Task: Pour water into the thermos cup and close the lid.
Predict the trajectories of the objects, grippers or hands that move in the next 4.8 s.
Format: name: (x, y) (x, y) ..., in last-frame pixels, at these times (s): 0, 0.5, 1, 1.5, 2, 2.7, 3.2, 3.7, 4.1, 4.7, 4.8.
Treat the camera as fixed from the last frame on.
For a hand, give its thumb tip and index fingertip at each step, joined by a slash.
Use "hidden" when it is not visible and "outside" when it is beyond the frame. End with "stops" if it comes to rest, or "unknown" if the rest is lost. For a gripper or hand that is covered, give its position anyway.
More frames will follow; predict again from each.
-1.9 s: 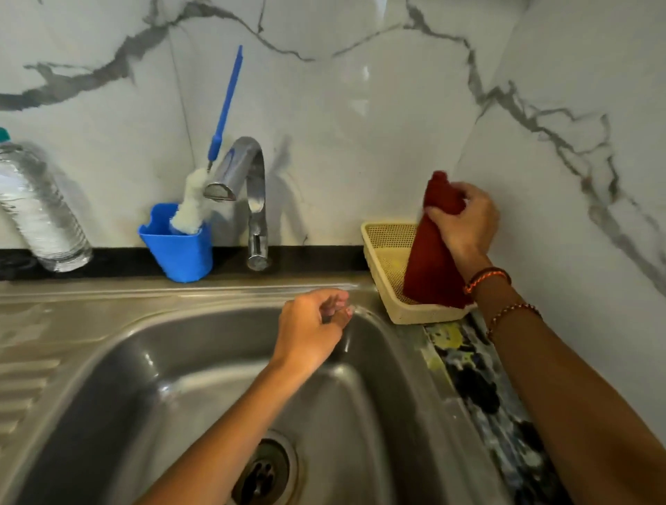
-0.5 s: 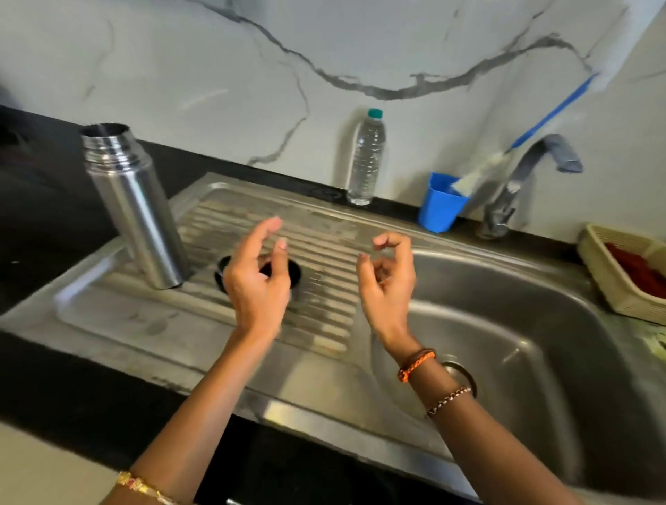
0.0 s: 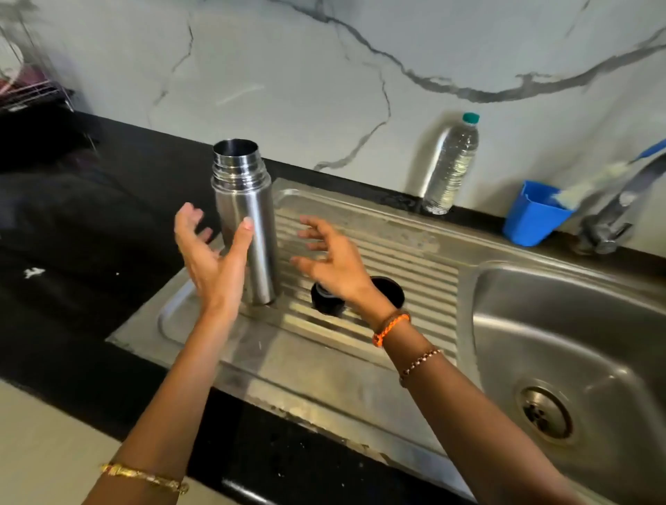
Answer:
steel thermos flask: (248, 224) (304, 166) (395, 206) (400, 205) (411, 203) (392, 206) stops
clear plastic water bottle: (452, 167) (452, 167) (452, 167) (452, 167) (457, 158) (499, 222) (484, 285) (511, 342) (521, 300) (530, 253) (531, 227)
teal bottle cap: (470, 119) (470, 119) (470, 119) (470, 119) (469, 121) (561, 177) (552, 193) (590, 252) (575, 221) (449, 116) (401, 121)
left hand: (250, 223)/(193, 205) (325, 165)/(298, 135) (416, 201)/(398, 177) (417, 211)/(402, 179) (424, 217)/(405, 185) (406, 213)/(391, 178) (528, 175)/(545, 153) outside (636, 233)/(638, 215) (483, 89)/(492, 85) (416, 90)/(435, 95)
right hand: (291, 262)/(297, 222) (297, 206)/(320, 154) (384, 232)/(405, 186) (424, 219)/(432, 196) (442, 168)/(467, 165) (471, 204)/(493, 206) (468, 279)/(482, 245) (525, 375)/(499, 291) (520, 301)/(545, 267) (512, 248)/(562, 200) (508, 222)/(557, 170)

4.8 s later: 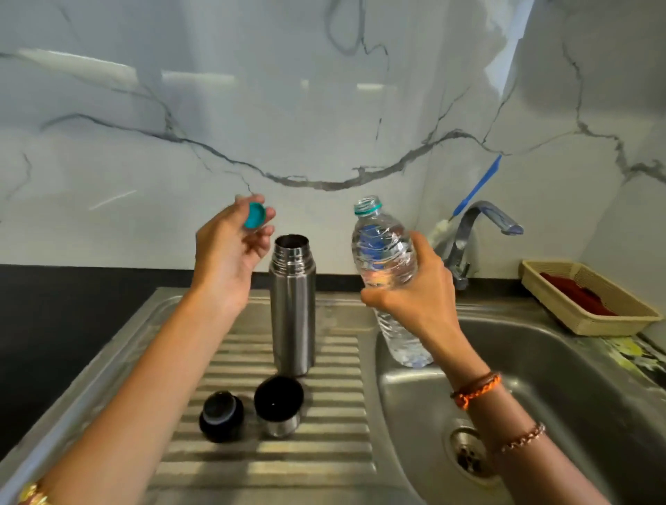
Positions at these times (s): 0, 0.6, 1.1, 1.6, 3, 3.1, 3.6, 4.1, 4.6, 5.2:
clear plastic water bottle: (391, 283) (365, 234) (382, 232) (380, 225) (375, 218) (374, 215) (376, 217) (379, 218) (388, 213) (387, 209)
teal bottle cap: (254, 216) (211, 259) hidden hidden hidden hidden hidden hidden hidden hidden
left hand: (246, 197)/(264, 199) (237, 233)/(231, 228) (281, 259)/(253, 235) (290, 237)/(262, 214) (293, 243)/(269, 225) (291, 241)/(267, 223) (291, 244)/(268, 225) (291, 246)/(266, 228) stops
right hand: (360, 293)/(383, 241) (351, 245)/(346, 191) (365, 242)/(355, 187) (366, 233)/(350, 180) (360, 220)/(337, 168) (360, 218)/(337, 167) (364, 219)/(339, 168) (365, 220)/(341, 169) (374, 219)/(351, 170) (375, 216)/(348, 166)

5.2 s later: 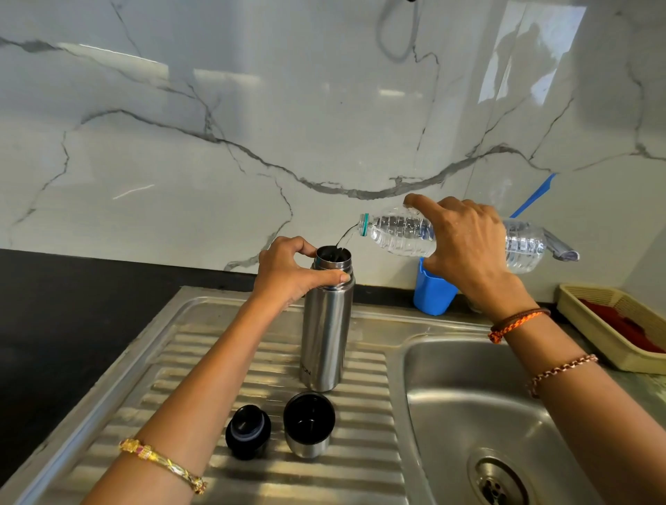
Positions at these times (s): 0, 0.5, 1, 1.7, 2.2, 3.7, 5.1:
clear plastic water bottle: (452, 237) (444, 237) (446, 234) (454, 232) (452, 227) (414, 190) (398, 170)
right hand: (435, 243)/(409, 190) (426, 240)/(398, 192) (425, 236)/(396, 186) (438, 232)/(401, 187) (437, 225)/(399, 183) (407, 200)/(363, 199) (378, 179)/(337, 190)

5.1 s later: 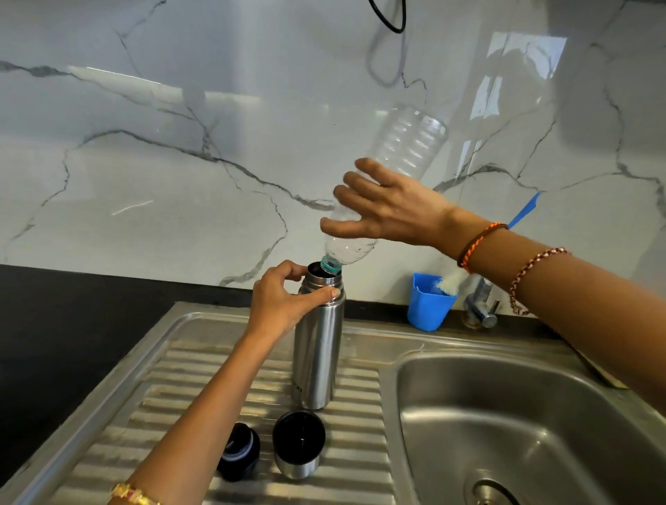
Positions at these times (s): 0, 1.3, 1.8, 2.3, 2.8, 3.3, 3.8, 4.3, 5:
steel thermos flask: (317, 336) (330, 329) stops
clear plastic water bottle: (383, 190) (460, 405) (459, 396) (462, 391) (389, 283) (363, 266) (359, 262) stops
teal bottle cap: hidden (465, 345) (469, 343) (453, 316) (379, 254) (353, 235) (359, 227) stops
left hand: (335, 287)/(312, 270) (476, 346)/(483, 321) (473, 336)/(481, 320) (450, 313)/(465, 303) (384, 286)/(384, 242) (361, 268)/(362, 226) (396, 276)/(401, 269) (223, 427)/(236, 403) (192, 443)/(216, 417)
right hand: (365, 198)/(324, 208) (436, 444)/(451, 363) (438, 426)/(456, 361) (456, 421)/(435, 374) (382, 279)/(376, 276) (350, 282)/(363, 253) (422, 262)/(437, 250) (314, 434)/(309, 405) (222, 468)/(246, 409)

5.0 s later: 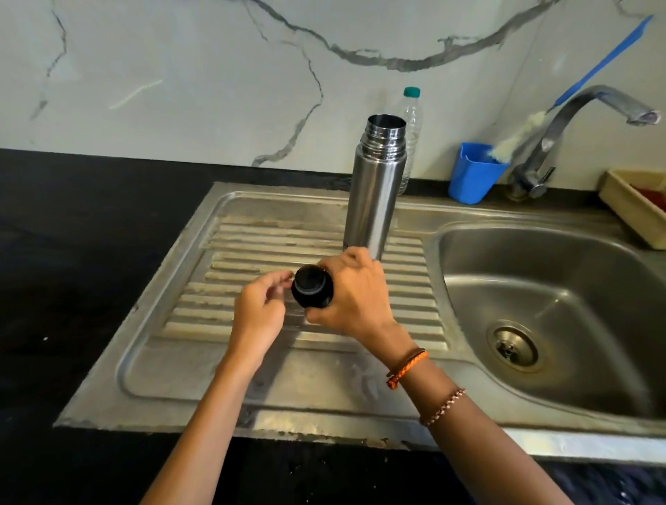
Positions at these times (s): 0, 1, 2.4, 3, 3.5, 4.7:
steel thermos flask: (374, 190) (382, 203) (373, 215) (376, 212) (374, 210) (374, 221)
black thermos stopper lid: (312, 286) (438, 67) (385, 128) (389, 124) (387, 122) (384, 122)
left hand: (276, 287)/(292, 269) (419, 160)/(389, 137) (409, 165)/(376, 144) (413, 165)/(379, 144) (410, 162)/(377, 142) (407, 187)/(382, 157)
right hand: (306, 303)/(318, 262) (427, 70)/(437, 45) (362, 127)/(381, 111) (369, 122)/(395, 115) (363, 128)/(384, 109) (363, 144)/(378, 132)

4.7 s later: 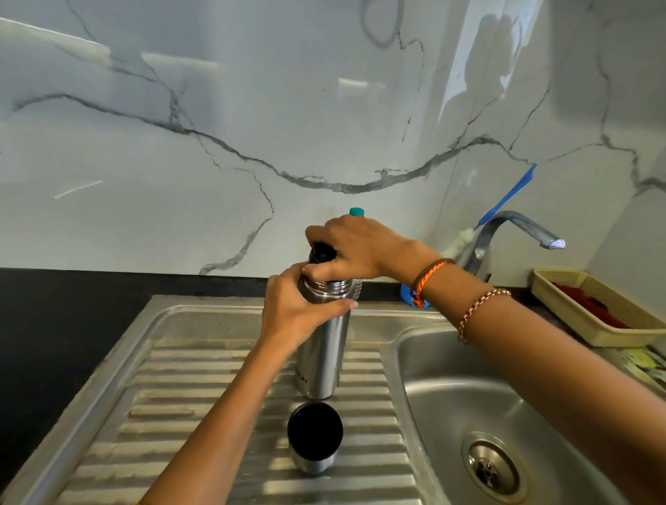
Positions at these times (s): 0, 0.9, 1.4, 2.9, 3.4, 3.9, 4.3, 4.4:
steel thermos flask: (324, 333) (319, 321) (320, 318) (325, 337) (325, 326) (321, 323) (320, 328) (320, 333)
black thermos stopper lid: (324, 255) (316, 243) (335, 265) (335, 265) hidden hidden hidden hidden
steel thermos cup with black inside: (314, 436) (314, 436) (314, 436) (363, 225) (332, 249) (328, 249) (328, 253) (324, 256)
left hand: (354, 305)/(326, 275) (355, 287)/(319, 264) (349, 291)/(326, 259) (349, 293)/(326, 269) (346, 287)/(327, 264) (343, 285)/(324, 263) (342, 289)/(322, 270) (343, 291)/(323, 274)
right hand: (304, 269)/(321, 252) (293, 235)/(315, 228) (415, 267)/(399, 280) (349, 231)/(365, 184) (314, 259)/(320, 216) (315, 252)/(322, 213) (309, 259)/(327, 228) (297, 257)/(335, 231)

